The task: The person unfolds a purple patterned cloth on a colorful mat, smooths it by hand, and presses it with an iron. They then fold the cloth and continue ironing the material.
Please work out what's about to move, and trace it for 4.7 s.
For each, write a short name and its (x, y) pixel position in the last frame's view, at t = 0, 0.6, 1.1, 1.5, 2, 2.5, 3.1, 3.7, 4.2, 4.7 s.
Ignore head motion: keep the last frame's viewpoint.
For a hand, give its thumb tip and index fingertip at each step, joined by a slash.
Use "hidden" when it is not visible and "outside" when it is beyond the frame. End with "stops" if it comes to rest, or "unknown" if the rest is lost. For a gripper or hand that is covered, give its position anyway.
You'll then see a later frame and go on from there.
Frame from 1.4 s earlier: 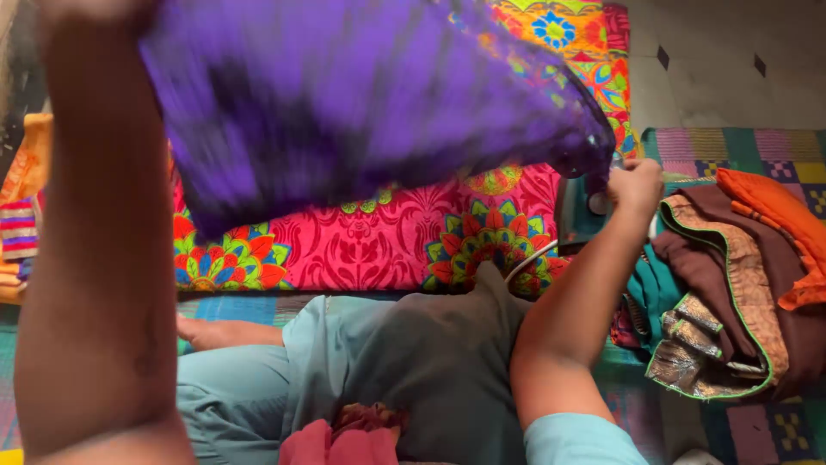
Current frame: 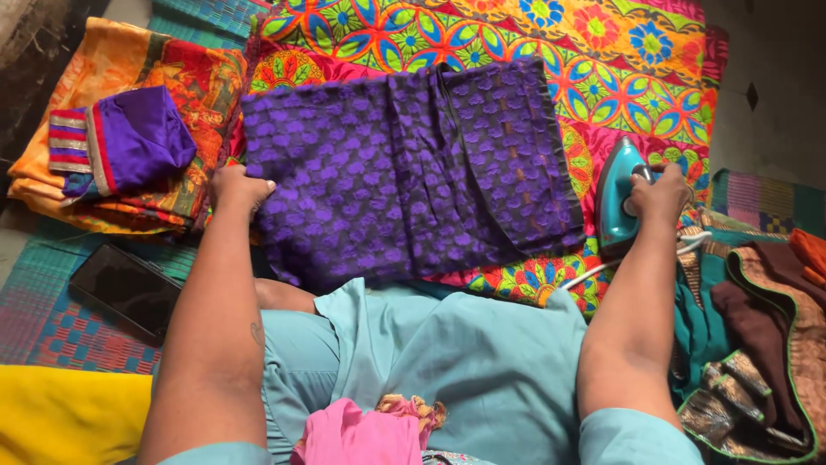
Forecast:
purple patterned cloth: (410, 178) (407, 174) (412, 166) (413, 172) (408, 164) (412, 168) (431, 161) stops
teal electric iron: (625, 196) (588, 150) (597, 135) stops
left hand: (274, 187)/(256, 181) (274, 192)/(255, 185) (366, 193)/(331, 134) (368, 218)/(332, 155) (367, 240)/(344, 150) (358, 233)/(331, 143) (355, 200)/(311, 122) stops
right hand: (632, 177)/(656, 168) (612, 148)/(618, 120) (469, 159)/(478, 137) (525, 156)/(529, 148) (392, 202)/(390, 159) (493, 152)/(505, 131) (473, 54)/(484, 64) (486, 71)/(501, 58) (523, 29)/(530, 39) (497, 81)/(490, 46)

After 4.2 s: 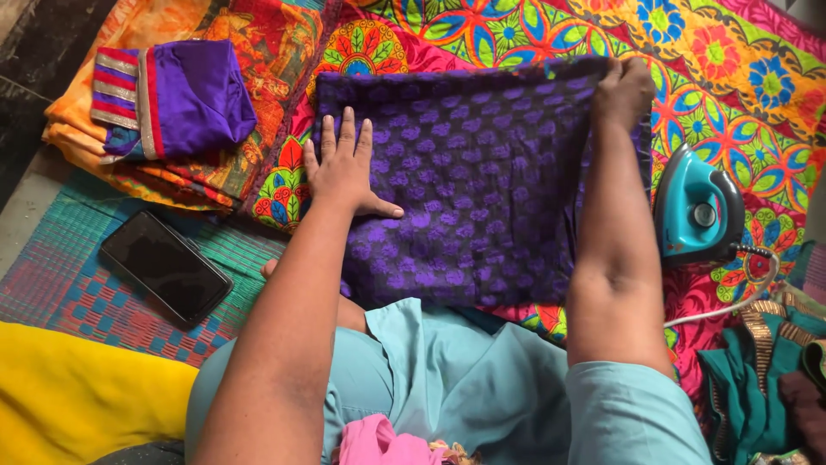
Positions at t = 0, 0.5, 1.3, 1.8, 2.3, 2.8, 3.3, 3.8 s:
purple patterned cloth: (488, 185) (487, 191) (493, 198) (471, 188) stops
left hand: (399, 219)/(363, 117) (399, 222)/(365, 120) (399, 223)/(369, 125) (402, 221)/(369, 125) (406, 220)/(369, 125) (441, 252)/(437, 153) (420, 282)/(444, 179) (420, 286)/(444, 181)
right hand: (614, 58)/(617, 70) (573, 111)/(576, 72) (577, 218)/(590, 221) (595, 178)/(609, 141) (593, 182)/(605, 186) (444, 235)/(452, 193) (558, 190)/(589, 161) (699, 202)/(738, 195)

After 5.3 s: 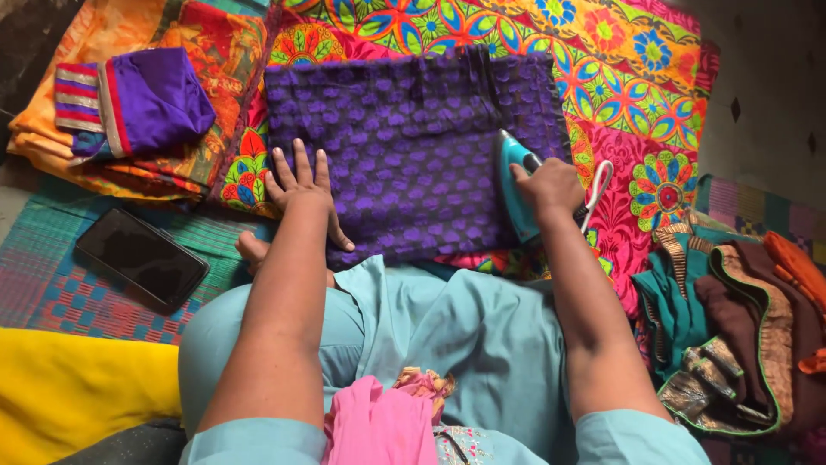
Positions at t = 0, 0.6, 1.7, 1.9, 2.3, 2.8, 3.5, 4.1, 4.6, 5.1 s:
teal electric iron: (524, 186) (526, 229) (511, 118) (531, 167) (553, 224) (551, 203) (541, 181) (558, 137) (589, 101) (595, 101)
left hand: (353, 253)/(319, 149) (354, 250)/(319, 150) (358, 248)/(329, 148) (357, 246)/(329, 145) (357, 240)/(326, 142) (356, 178)/(341, 150) (367, 151)/(361, 141) (441, 78)/(445, 74) (478, 52)/(487, 52) (492, 57)/(490, 57)
right hand: (512, 167)/(547, 176) (518, 223)/(550, 216) (500, 121)/(537, 119) (519, 166)/(553, 165) (525, 213)/(557, 220) (503, 195)/(536, 199) (489, 189)/(523, 194) (485, 169)/(512, 178) (492, 161)/(520, 174) (493, 162)/(521, 175)

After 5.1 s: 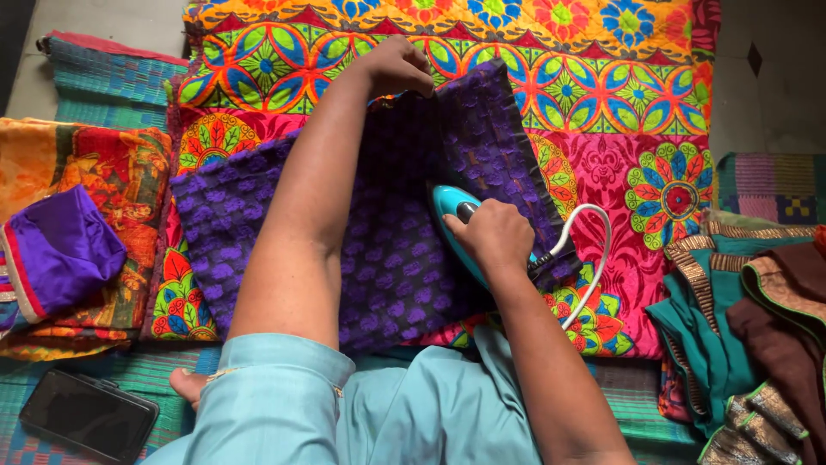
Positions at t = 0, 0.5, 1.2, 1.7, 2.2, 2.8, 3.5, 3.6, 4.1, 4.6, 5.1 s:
purple patterned cloth: (377, 220) (378, 218) (380, 214) (376, 220) (377, 218) (362, 211) stops
teal electric iron: (467, 229) (464, 229) (465, 227) (460, 226) (458, 222) (452, 219) (441, 217) (445, 198) (435, 127) (490, 185) (508, 259)
left hand: (428, 91)/(427, 89) (447, 102)/(450, 95) (454, 117)/(447, 101) (441, 121)/(433, 81) (415, 60)/(417, 67) (350, 152)/(337, 124) (293, 252)/(254, 207) (297, 251)/(250, 207) (306, 260)/(241, 212) (309, 254)/(241, 208) (268, 220)/(243, 205)
right hand: (446, 219)/(486, 224) (445, 221)/(483, 225) (446, 219)/(483, 225) (444, 220)/(481, 224) (443, 218)/(481, 223) (434, 212)/(472, 213) (421, 204)/(462, 202) (421, 183)/(463, 182) (411, 105)/(455, 97) (463, 166)/(515, 158) (492, 260)/(530, 249)

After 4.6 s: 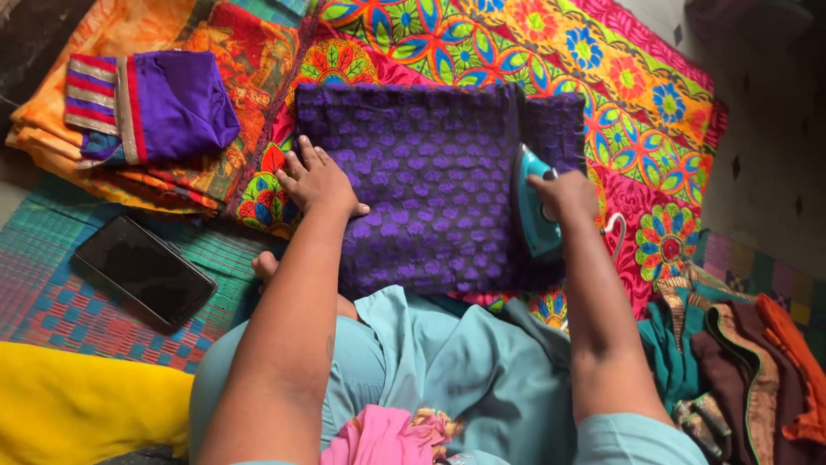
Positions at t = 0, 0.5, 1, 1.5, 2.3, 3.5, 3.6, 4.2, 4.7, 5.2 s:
purple patterned cloth: (441, 189) (441, 189) (441, 189) (441, 189) (441, 189) (441, 189) (441, 189) (441, 189) (467, 178) (456, 186)
teal electric iron: (541, 201) (540, 269) (513, 175) (498, 147) (496, 251) (479, 245) (478, 256) (419, 161) (375, 127) (411, 233)
left hand: (367, 209)/(314, 142) (334, 164)/(314, 140) (340, 178)/(309, 140) (337, 172)/(309, 141) (337, 168)/(306, 134) (335, 164)/(305, 132) (337, 165)/(305, 131) (335, 162)/(309, 136) (301, 124)/(282, 112) (310, 141)/(272, 127)
right hand: (527, 177)/(567, 186) (530, 265)/(558, 266) (501, 149)/(539, 157) (483, 132)/(520, 134) (482, 250)/(513, 241) (465, 253)/(492, 237) (467, 266)/(492, 250) (398, 145)/(436, 140) (350, 119)/(392, 104) (401, 250)/(424, 220)

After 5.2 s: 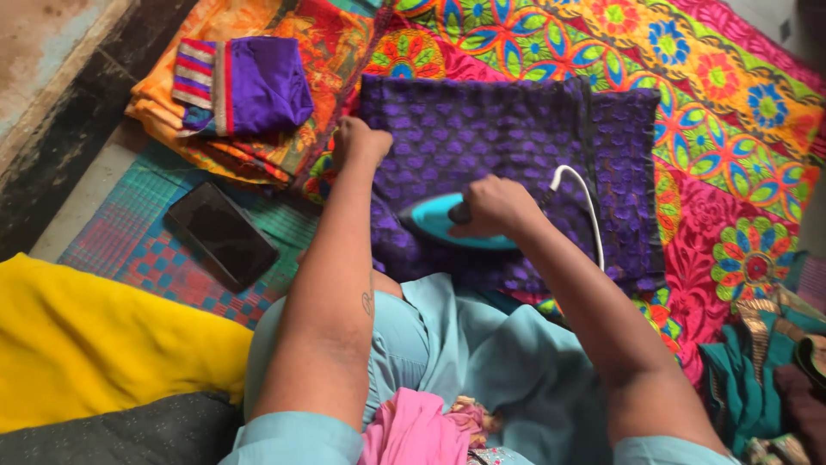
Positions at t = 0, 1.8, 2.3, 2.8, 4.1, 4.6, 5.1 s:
purple patterned cloth: (510, 181) (494, 177) (482, 167) (486, 167) (497, 174) (590, 176) (590, 176)
teal electric iron: (462, 222) (755, 272) outside outside (721, 291) (721, 291) (727, 299)
left hand: (377, 133)/(345, 120) (377, 138)/(352, 128) (369, 139)/(343, 128) (376, 143)/(350, 133) (386, 144)/(369, 123) (445, 171)/(424, 144) (456, 246)/(435, 245)
right hand: (452, 237)/(476, 211) (767, 260)/(781, 285) unknown

